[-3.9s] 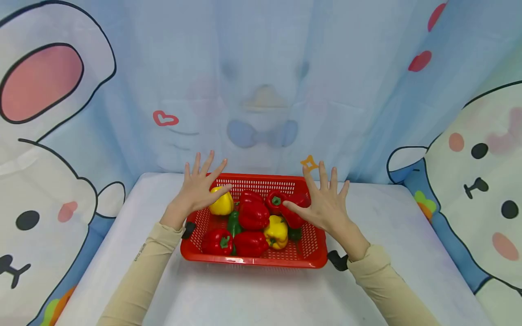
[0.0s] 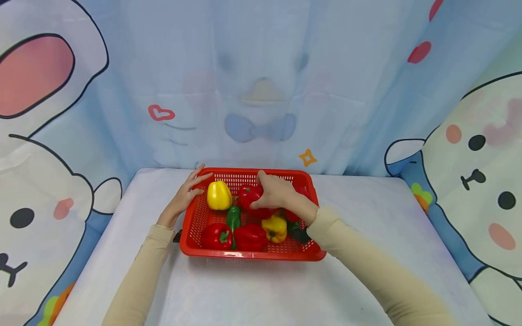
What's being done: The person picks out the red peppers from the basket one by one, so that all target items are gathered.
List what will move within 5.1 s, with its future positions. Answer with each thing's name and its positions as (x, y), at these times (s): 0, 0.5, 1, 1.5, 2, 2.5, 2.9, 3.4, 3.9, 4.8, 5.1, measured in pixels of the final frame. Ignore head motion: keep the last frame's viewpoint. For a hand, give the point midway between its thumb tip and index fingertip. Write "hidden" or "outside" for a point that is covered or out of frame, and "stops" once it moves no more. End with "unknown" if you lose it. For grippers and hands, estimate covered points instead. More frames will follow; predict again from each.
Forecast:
red bell pepper: (254, 201) (284, 170) (326, 161) (346, 180) (349, 189) (350, 191) stops
right hand: (269, 193) (298, 168) (341, 160) (360, 178) (364, 187) (365, 190) (365, 188) (364, 184) (336, 175) (297, 209) (298, 209)

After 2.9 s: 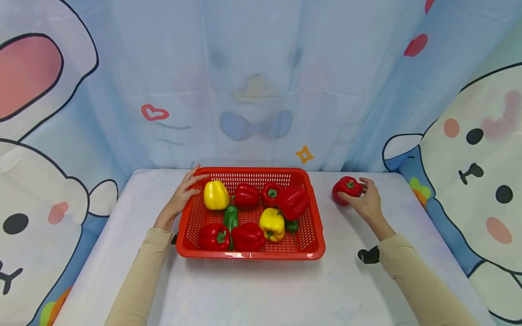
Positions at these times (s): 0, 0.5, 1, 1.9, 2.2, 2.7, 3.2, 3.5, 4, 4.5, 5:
red bell pepper: (293, 202) (293, 202) (293, 202) (293, 202) (293, 202) (288, 201) (294, 191) (300, 186) (325, 173) (344, 175) (356, 175)
right hand: (363, 185) (361, 181) (334, 173) (294, 208) (295, 208) (297, 200) (306, 190) (315, 185) (342, 173) (362, 173) (377, 173)

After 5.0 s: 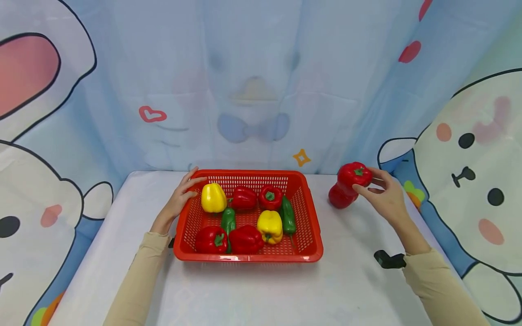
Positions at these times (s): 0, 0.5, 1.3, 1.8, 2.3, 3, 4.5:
red bell pepper: (354, 177) (372, 177) (372, 192) stops
right hand: (373, 175) (392, 175) (389, 192) (388, 194) (392, 188) (355, 169) (285, 192)

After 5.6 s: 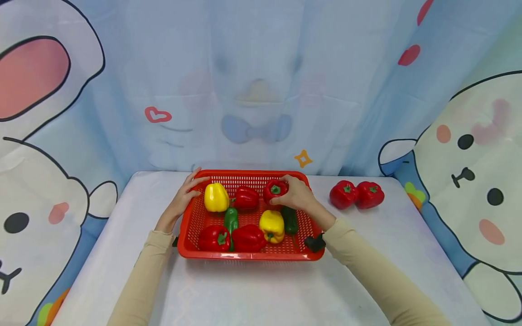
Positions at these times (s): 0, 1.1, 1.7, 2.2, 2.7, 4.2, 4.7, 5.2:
red bell pepper: (276, 191) (327, 182) (347, 200) (352, 213) (353, 218) stops
right hand: (289, 189) (340, 181) (360, 199) (364, 208) (364, 214) (351, 192) (308, 179) (266, 185)

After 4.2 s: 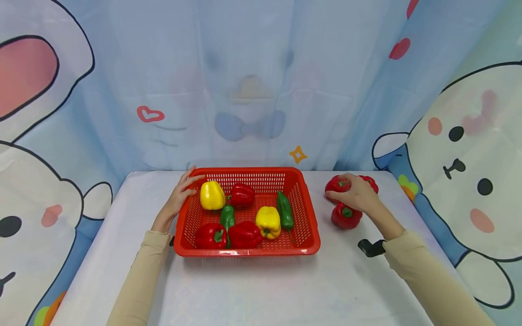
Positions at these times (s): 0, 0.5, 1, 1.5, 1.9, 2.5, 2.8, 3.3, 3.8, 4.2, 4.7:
red bell pepper: (241, 196) (241, 196) (241, 196) (239, 192) (239, 193) (245, 193) (248, 191) (253, 188) (267, 186) (285, 184) (314, 183)
right hand: (345, 186) (302, 175) (261, 182) (252, 188) (253, 191) (259, 194) (262, 189) (268, 187) (282, 186) (300, 185) (330, 185)

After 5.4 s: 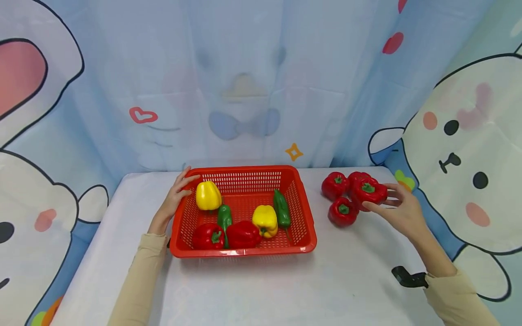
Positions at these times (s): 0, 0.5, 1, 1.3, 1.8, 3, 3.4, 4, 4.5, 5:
red bell pepper: (369, 192) (377, 207) (376, 213) (373, 216) stops
right hand: (383, 192) (392, 206) (392, 212) (388, 213) (390, 208) (291, 197) (243, 213) (228, 236) (225, 236) (222, 232)

